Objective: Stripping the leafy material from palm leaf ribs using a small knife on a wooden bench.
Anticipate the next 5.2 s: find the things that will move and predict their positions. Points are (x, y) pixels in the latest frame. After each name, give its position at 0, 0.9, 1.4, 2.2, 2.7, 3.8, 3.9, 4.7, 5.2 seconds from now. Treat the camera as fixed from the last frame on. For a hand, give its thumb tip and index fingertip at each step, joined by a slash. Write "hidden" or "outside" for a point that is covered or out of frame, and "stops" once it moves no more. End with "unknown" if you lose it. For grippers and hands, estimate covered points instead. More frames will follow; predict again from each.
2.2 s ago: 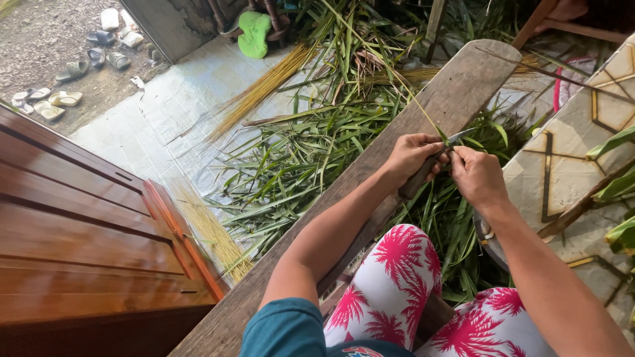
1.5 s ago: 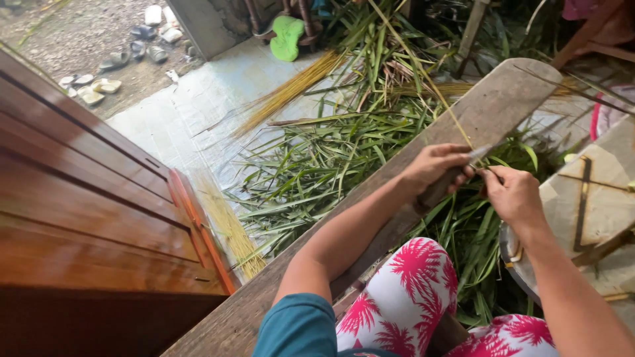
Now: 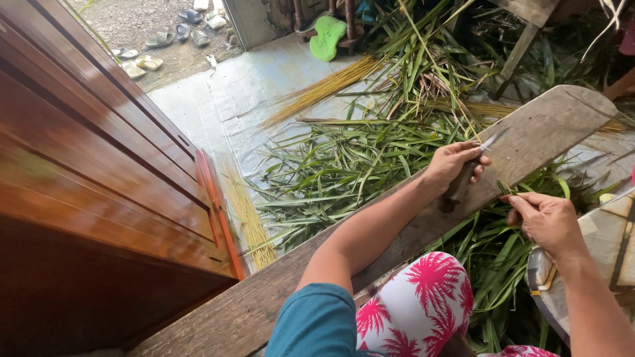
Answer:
small knife with wooden handle: (470, 167) (505, 194) (504, 193) (501, 191) (472, 168) (500, 193) (499, 193) (464, 159) (498, 194)
thin yellow palm leaf rib: (446, 87) (475, 97) (478, 95) (477, 96) (452, 103) (460, 114) (459, 115) (454, 120) (461, 115)
left hand: (481, 148)/(482, 146) (513, 187)/(518, 188) (512, 187)/(517, 190) (512, 183)/(517, 190) (483, 155)/(489, 155) (508, 183)/(515, 181) (509, 182)/(516, 180) (471, 146)/(477, 140) (510, 185)/(518, 181)
right hand: (510, 198)/(503, 216) (518, 194)/(509, 198) (521, 193)/(512, 197) (518, 194)/(509, 196) (510, 198)/(504, 206) (522, 189)/(519, 184) stops

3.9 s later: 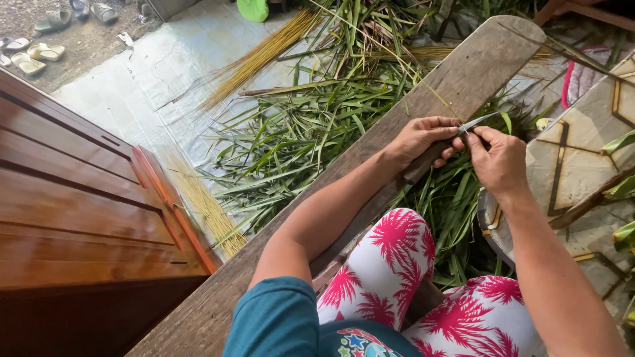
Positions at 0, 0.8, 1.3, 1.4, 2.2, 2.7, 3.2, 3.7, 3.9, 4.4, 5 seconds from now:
small knife with wooden handle: (449, 142) (411, 113) (448, 143) (447, 142) (430, 134) (446, 142) (442, 138) (445, 140) (446, 142) (445, 139) (418, 127)
thin yellow palm leaf rib: (399, 65) (395, 71) (401, 65) (399, 64) (403, 62) (408, 55) (404, 56) (409, 56) (409, 56) (410, 55) (408, 64)
left hand: (456, 130)/(462, 126) (416, 97)/(421, 90) (457, 132)/(464, 127) (454, 131)/(463, 126) (442, 119)/(450, 107) (456, 131)/(466, 125) (451, 125)/(458, 123) (454, 132)/(466, 124) (455, 133)/(467, 127) (452, 130)/(462, 126) (428, 109)/(438, 100)
right hand: (469, 134)/(467, 130) (466, 137)/(467, 130) (469, 136)/(469, 128) (469, 136)/(469, 128) (469, 136)/(471, 128) (470, 134)/(465, 137) (468, 133)/(466, 131) (472, 133)/(465, 138) (471, 135)/(465, 146) (467, 133)/(459, 142) (464, 137)/(456, 143)

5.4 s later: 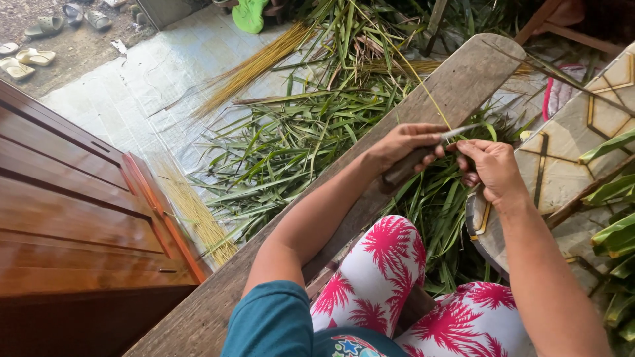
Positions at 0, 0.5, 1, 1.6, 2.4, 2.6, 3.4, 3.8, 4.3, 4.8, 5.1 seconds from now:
small knife with wooden handle: (429, 147) (420, 141) (406, 121) (424, 139) (423, 137) (432, 144) (408, 129) (410, 128) (428, 145) stops
thin yellow palm leaf rib: (411, 69) (406, 68) (408, 73) (391, 74) (601, 72) (581, 131) (543, 155) (529, 160) (518, 190) stops
left hand: (438, 140)/(451, 130) (430, 129)/(440, 122) (409, 108)/(413, 96) (431, 128)/(441, 119) (432, 124)/(444, 115) (440, 135)/(454, 124) (417, 117)/(418, 118) (418, 116)/(419, 114) (438, 133)/(446, 128) (438, 135)/(446, 130) (440, 139)/(447, 132)
right hand: (458, 144)/(452, 150) (457, 147)/(447, 152) (457, 144)/(449, 147) (457, 141)/(459, 134) (533, 117)/(535, 108) (509, 123)/(515, 119) (483, 133)/(475, 136) (474, 137)/(470, 130) (465, 143)/(462, 135) stops

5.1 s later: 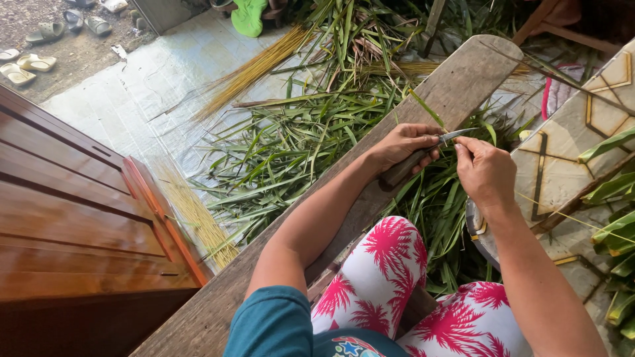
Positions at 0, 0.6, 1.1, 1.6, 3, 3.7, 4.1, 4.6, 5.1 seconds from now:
small knife with wooden handle: (427, 150) (424, 146) (417, 141) (405, 128) (393, 122) (386, 120) (406, 129) (439, 148) (431, 141)
thin yellow palm leaf rib: (516, 192) (516, 194) (517, 195) (517, 195) (516, 194) (525, 192) (539, 194) (530, 194) (525, 194)
left hand: (438, 140)/(444, 134) (435, 137)/(440, 131) (427, 130)/(431, 125) (412, 115)/(412, 94) (398, 104)/(402, 96) (390, 101)/(397, 94) (414, 118)/(423, 106) (446, 141)/(454, 130) (438, 130)/(443, 125)
right hand: (459, 145)/(457, 139) (457, 146)/(454, 141) (456, 146)/(452, 141) (454, 150)/(448, 144) (450, 153)/(445, 149) (457, 150)/(455, 147) (479, 140)/(476, 139) (470, 142)/(469, 136) (463, 145)/(462, 139)

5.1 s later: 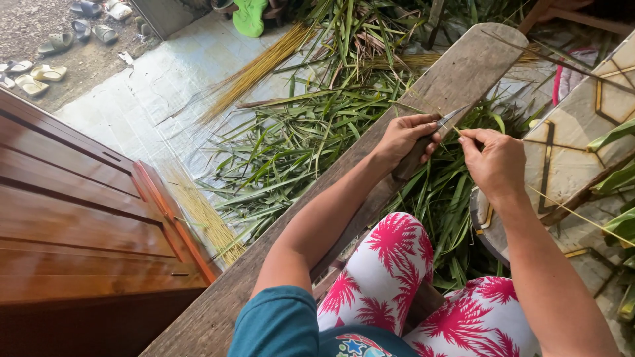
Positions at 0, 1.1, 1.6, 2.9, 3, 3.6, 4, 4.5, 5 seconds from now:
small knife with wooden handle: (430, 135) (396, 115) (363, 111) (430, 144) (439, 147) (432, 140) (403, 120) (409, 121) (440, 146)
thin yellow palm leaf rib: (527, 185) (526, 190) (529, 188) (540, 187) (540, 187) (532, 185) (531, 185) (543, 185) (535, 181)
left hand: (436, 124)/(442, 118) (402, 101)/(402, 98) (365, 96)/(363, 88) (440, 134)/(452, 119) (449, 138)/(461, 126) (437, 131)/(448, 117) (407, 107)/(414, 97) (414, 110)/(413, 99) (448, 139)/(459, 129)
right hand: (462, 138)/(460, 131) (455, 143)/(455, 143) (460, 142)/(460, 142) (480, 130)/(479, 129) (479, 130)/(478, 130) (467, 135)/(466, 131) (463, 138)/(462, 135) (481, 135)/(482, 131) (472, 133)/(470, 129)

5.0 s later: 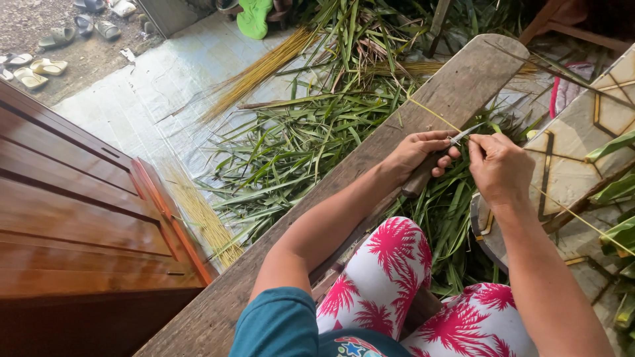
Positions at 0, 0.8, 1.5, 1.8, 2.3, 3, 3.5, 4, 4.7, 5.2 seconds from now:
small knife with wooden handle: (442, 151) (407, 119) (438, 152) (433, 145) (379, 110) (423, 140) (385, 120) (442, 156) (412, 127) (398, 114)
thin yellow palm leaf rib: (534, 187) (529, 186) (530, 191) (531, 195) (528, 194) (530, 189) (526, 152) (535, 196) (503, 168) (502, 172)
left hand: (450, 144)/(460, 134) (408, 110)/(416, 100) (448, 145)/(462, 133) (441, 137)/(453, 128) (382, 96)/(384, 87) (432, 129)/(437, 122) (393, 105)/(399, 96) (451, 147)/(461, 140) (418, 118)/(427, 107) (403, 105)/(410, 95)
right hand: (474, 139)/(471, 135) (466, 142)/(464, 136) (472, 139)/(471, 136) (467, 141)/(465, 141) (460, 148)/(460, 146) (468, 142)/(466, 137) (469, 148)/(469, 146) (470, 145)/(468, 152) (462, 149)/(461, 151) (458, 151)/(458, 154)

